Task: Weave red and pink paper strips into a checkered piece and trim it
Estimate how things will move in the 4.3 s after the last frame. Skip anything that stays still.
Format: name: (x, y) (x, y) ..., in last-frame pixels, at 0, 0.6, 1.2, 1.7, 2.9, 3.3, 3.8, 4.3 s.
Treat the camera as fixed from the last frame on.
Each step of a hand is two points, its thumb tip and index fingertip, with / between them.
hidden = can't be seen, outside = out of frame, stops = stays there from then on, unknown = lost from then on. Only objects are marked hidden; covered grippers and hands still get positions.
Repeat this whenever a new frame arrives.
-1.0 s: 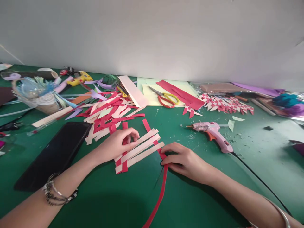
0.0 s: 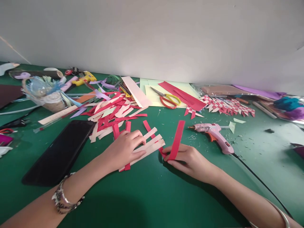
long red paper strip: (169, 153) (168, 152) (168, 152) (168, 152) (166, 148) (166, 149) (166, 149) (167, 164)
left hand: (146, 150)/(144, 147) (143, 146)/(148, 143) (146, 149)/(143, 150) (146, 147)/(144, 149) (145, 146)/(142, 148) (148, 152)/(145, 153) (148, 148)/(150, 153) (149, 149)/(154, 153)
right hand: (169, 162)/(163, 164) (168, 160)/(164, 162) (168, 159)/(163, 162) (169, 160)/(164, 162) (167, 156)/(164, 159) (167, 155)/(162, 158) (167, 156)/(162, 158) (170, 161)/(163, 164)

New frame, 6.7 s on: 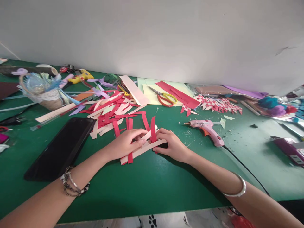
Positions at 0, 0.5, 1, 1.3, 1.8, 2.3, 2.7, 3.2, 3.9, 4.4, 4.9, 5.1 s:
red and pink woven paper strips: (136, 150) (136, 150) (137, 150) (137, 149) (137, 150) (136, 149) (136, 148) (136, 148) (140, 145) (141, 146) (138, 146) (137, 146)
left hand: (147, 139)/(150, 137) (147, 139)/(151, 141) (146, 141)/(147, 137) (148, 137)/(148, 138) (146, 140)/(147, 139) (145, 138)/(145, 141) (141, 135)/(140, 139) (139, 134)/(139, 136) (149, 152)/(153, 134) (149, 155)/(155, 137) (126, 165)/(125, 137) (134, 163)/(132, 138)
right hand: (154, 149)/(155, 146) (154, 149)/(155, 142) (154, 149)/(154, 144) (154, 148)/(152, 143) (155, 147)/(153, 145) (155, 146)/(153, 145) (155, 146)/(153, 145) (156, 145)/(153, 134) (160, 149)/(153, 135) (162, 152)/(154, 145) (157, 158)/(152, 143) (157, 158)/(150, 142)

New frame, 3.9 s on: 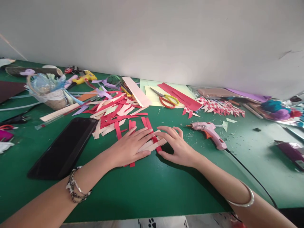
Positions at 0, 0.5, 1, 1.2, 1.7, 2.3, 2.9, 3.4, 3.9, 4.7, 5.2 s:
red and pink woven paper strips: (142, 146) (142, 147) (139, 147) (138, 147) (139, 146) (141, 144) (147, 141) (146, 141) (144, 142) (142, 142) (141, 142)
long red paper strip: (153, 136) (154, 139) (153, 138) (152, 139) (149, 138) (150, 134) (150, 132) (151, 133) (148, 134) stops
left hand: (151, 153)/(155, 135) (151, 156)/(157, 138) (128, 166)/(127, 138) (135, 164)/(134, 139) (137, 162)/(137, 139) (141, 160)/(143, 140) (149, 154)/(149, 135) (149, 154)/(149, 135) (148, 154)/(152, 138) (145, 156)/(144, 135) (143, 152)/(141, 134)
right hand: (161, 150)/(155, 136) (164, 154)/(156, 146) (159, 159)/(153, 144) (158, 159)/(152, 143) (155, 160)/(148, 138) (157, 144)/(155, 144) (151, 128)/(140, 120) (151, 125)/(141, 118) (147, 125)/(140, 120) (155, 154)/(146, 143) (152, 149)/(147, 144)

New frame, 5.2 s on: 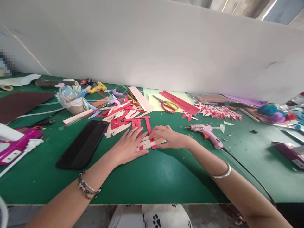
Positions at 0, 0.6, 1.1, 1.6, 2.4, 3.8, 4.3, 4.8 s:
red and pink woven paper strips: (146, 141) (145, 141) (144, 141) (145, 142) (144, 142) (152, 151) stops
long red paper strip: (151, 134) (146, 135) (146, 135) (146, 136) (146, 136) (155, 143) stops
left hand: (148, 150)/(146, 134) (145, 143)/(145, 132) (143, 142)/(145, 133) (145, 143)/(146, 133) (147, 155)/(146, 131) (149, 166)/(152, 154) (162, 197)/(158, 164) (168, 201)/(157, 164)
right hand: (156, 146)/(152, 142) (154, 150)/(149, 142) (153, 146)/(150, 142) (152, 150)/(148, 143) (153, 152)/(148, 143) (172, 161)/(167, 159) (167, 161)/(166, 159) (168, 157)/(175, 161)

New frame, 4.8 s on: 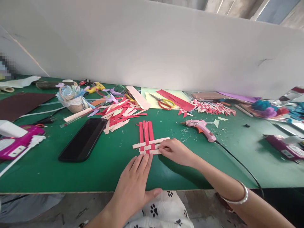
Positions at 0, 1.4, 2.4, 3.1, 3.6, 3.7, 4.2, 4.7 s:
left hand: (162, 189)/(152, 157) (154, 171)/(155, 151) (145, 159)/(145, 155) (143, 159)/(143, 158) (163, 184)/(158, 159) stops
right hand: (163, 149)/(169, 153) (164, 151)/(166, 156) (158, 157)/(156, 153) (159, 159)/(159, 157) (163, 149)/(161, 147) (163, 148)/(162, 150) (156, 146)/(162, 151) unknown

